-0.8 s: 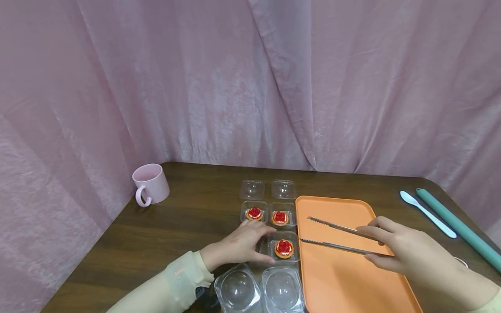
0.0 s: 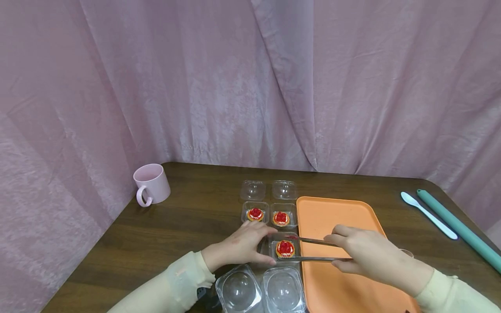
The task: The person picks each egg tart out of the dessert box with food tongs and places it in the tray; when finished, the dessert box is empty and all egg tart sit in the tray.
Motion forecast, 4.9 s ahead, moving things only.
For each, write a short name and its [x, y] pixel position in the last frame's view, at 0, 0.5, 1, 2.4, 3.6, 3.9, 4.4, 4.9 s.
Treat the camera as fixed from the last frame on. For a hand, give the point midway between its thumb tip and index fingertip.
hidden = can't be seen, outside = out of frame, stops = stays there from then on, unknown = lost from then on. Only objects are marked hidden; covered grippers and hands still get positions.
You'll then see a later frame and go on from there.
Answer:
metal food tongs: [335, 251] [333, 251] [337, 249] [400, 271] [412, 276] [403, 268] [376, 253] [328, 249]
egg tart with red topping: [285, 249] [285, 248] [286, 244] [344, 250] [352, 259] stops
left hand: [274, 246] [274, 246] [274, 246] [273, 246] [274, 245] [269, 242] [250, 239] [240, 241]
right hand: [326, 251] [321, 252] [326, 250] [392, 270] [403, 277] [399, 270] [365, 253] [318, 248]

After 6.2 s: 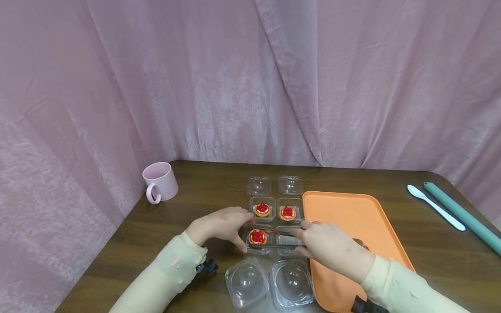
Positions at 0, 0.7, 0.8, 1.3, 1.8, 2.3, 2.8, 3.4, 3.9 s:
metal food tongs: [304, 239] [314, 239] [317, 239] [341, 239] [373, 254] [387, 262] [391, 267] [388, 257] hidden
egg tart with red topping: [258, 237] [264, 229] [267, 227] [285, 222] [314, 233] [331, 241] [333, 247] stops
right hand: [293, 243] [303, 237] [307, 237] [331, 238] [360, 254] [377, 263] [380, 266] [381, 257] unknown

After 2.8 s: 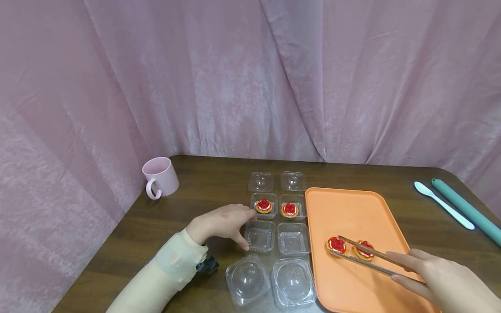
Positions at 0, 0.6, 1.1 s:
metal food tongs: [396, 268] [394, 258] hidden

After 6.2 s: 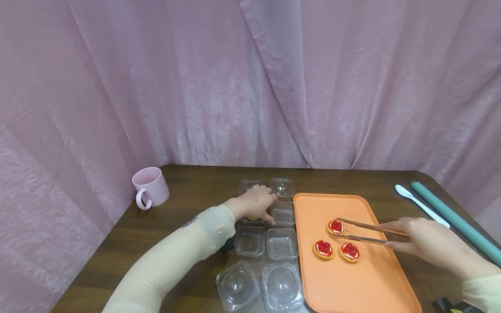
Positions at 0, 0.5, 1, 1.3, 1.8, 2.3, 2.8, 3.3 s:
metal food tongs: [387, 237] [387, 235] [366, 227] [345, 219] [309, 214] [293, 211] [289, 211] hidden
left hand: [274, 211] [261, 199] [246, 199] [243, 205] [243, 209] stops
right hand: [378, 236] [379, 235] [359, 227] [338, 220] [301, 211] [287, 213] [282, 214] unknown

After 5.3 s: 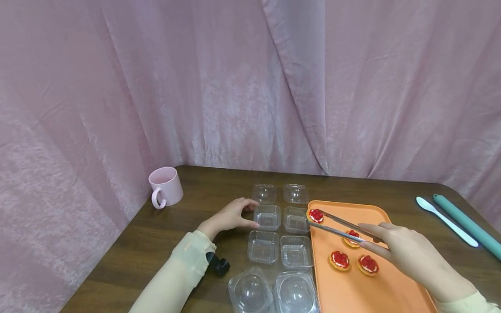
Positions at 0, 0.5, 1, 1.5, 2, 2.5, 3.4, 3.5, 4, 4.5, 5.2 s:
metal food tongs: [366, 237] [374, 244] [377, 250] [379, 250] [383, 244] [408, 240] [433, 245] [435, 247] [441, 250] [441, 253] [439, 255]
egg tart with red topping: [315, 216] [326, 225] [328, 231] stops
right hand: [355, 237] [366, 244] [367, 249] [370, 249] [381, 246] [408, 246] [436, 247] [438, 248] [445, 251] [442, 254] [440, 257]

